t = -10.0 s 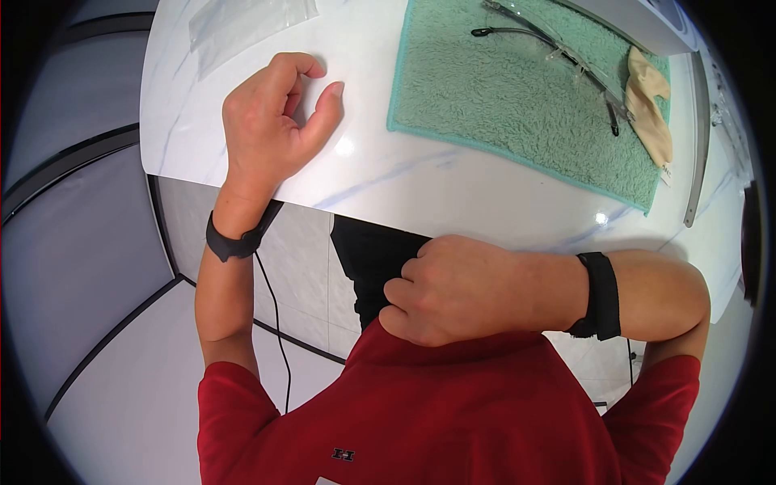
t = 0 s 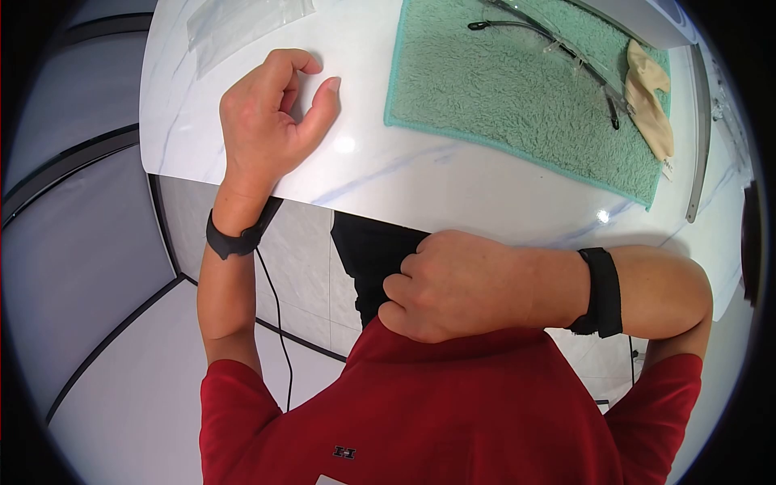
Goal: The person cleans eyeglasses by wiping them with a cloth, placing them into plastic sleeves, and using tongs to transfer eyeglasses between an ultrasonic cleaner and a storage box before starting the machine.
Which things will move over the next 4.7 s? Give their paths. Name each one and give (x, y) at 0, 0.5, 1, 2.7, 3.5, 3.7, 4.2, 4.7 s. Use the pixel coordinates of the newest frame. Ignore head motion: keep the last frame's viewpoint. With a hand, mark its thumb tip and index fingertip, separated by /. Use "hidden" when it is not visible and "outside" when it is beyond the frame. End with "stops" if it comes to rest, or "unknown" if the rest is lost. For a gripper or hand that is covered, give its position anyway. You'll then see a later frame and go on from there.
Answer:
right hand: (419, 310)/(425, 297) (419, 311)/(425, 297) (420, 308)/(427, 299) (417, 306)/(430, 301) (413, 311)/(421, 297) (413, 312)/(421, 298) (414, 316)/(424, 305) (421, 324)/(436, 312)

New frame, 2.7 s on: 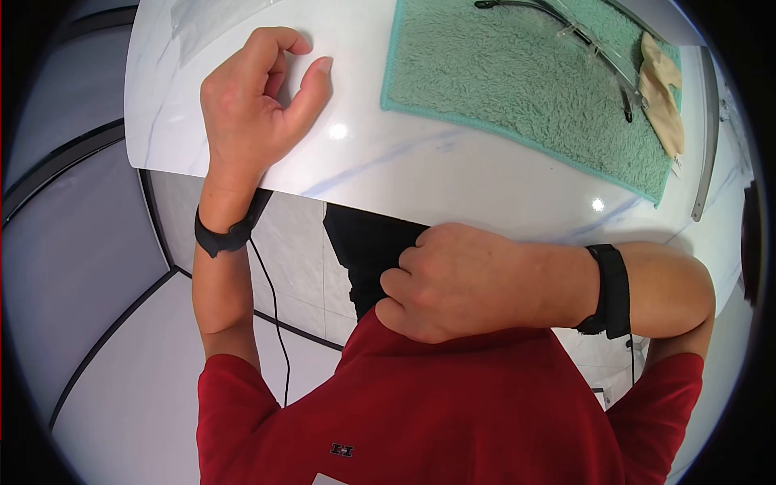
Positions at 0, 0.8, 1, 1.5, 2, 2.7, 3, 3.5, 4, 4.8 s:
right hand: (419, 303)/(433, 298) (415, 309)/(422, 293) (415, 310)/(422, 294) (416, 314)/(426, 302) (423, 322)/(439, 311) (416, 303)/(428, 296) (407, 302)/(419, 294) outside outside (517, 242)/(543, 205)

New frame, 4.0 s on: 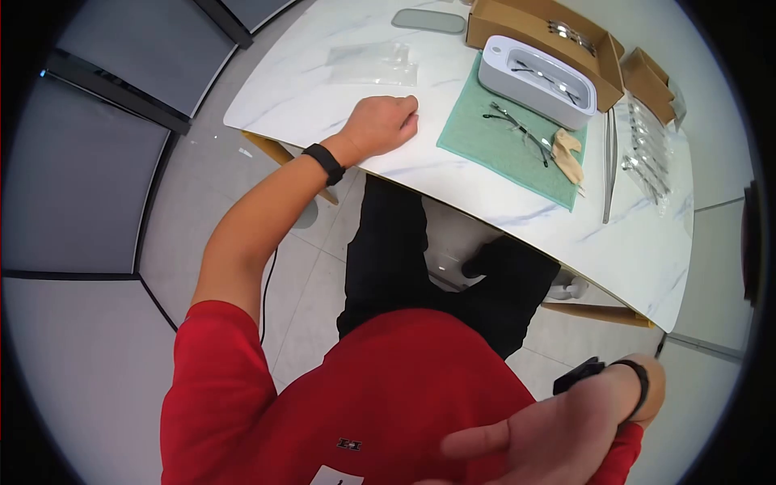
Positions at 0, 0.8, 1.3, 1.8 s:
left hand: (411, 118)/(407, 115) (433, 131)/(432, 123) (426, 270)/(439, 244) (420, 249)/(426, 212)
right hand: (455, 437)/outside (482, 293)/(503, 265) (493, 267)/(518, 236) (500, 259)/(532, 233)

